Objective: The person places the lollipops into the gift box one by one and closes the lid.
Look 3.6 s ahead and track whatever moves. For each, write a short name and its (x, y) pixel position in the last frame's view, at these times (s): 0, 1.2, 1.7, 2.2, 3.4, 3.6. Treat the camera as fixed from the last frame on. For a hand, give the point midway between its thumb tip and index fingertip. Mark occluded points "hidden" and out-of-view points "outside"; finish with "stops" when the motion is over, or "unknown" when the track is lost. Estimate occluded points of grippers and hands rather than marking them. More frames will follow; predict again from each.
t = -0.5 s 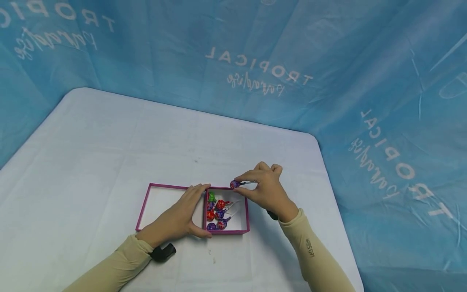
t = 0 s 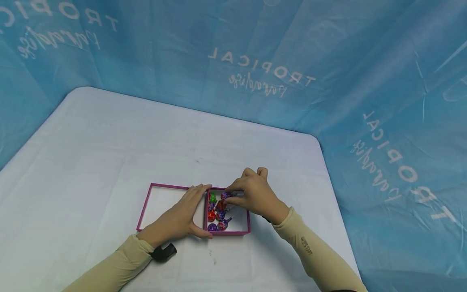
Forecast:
right hand: (226, 198) (223, 199) (223, 200) (231, 188) (265, 183) (247, 182)

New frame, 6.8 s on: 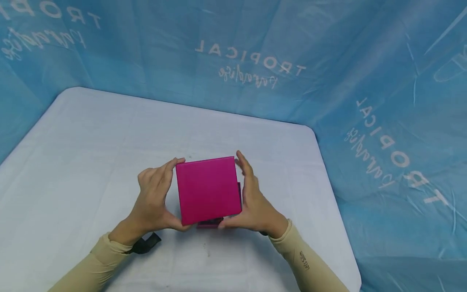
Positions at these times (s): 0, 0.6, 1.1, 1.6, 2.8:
magenta gift box lid: (209, 191) (223, 199) stops
left hand: (190, 192) (207, 203) stops
right hand: (228, 188) (239, 199) (237, 202) (235, 202) (233, 200)

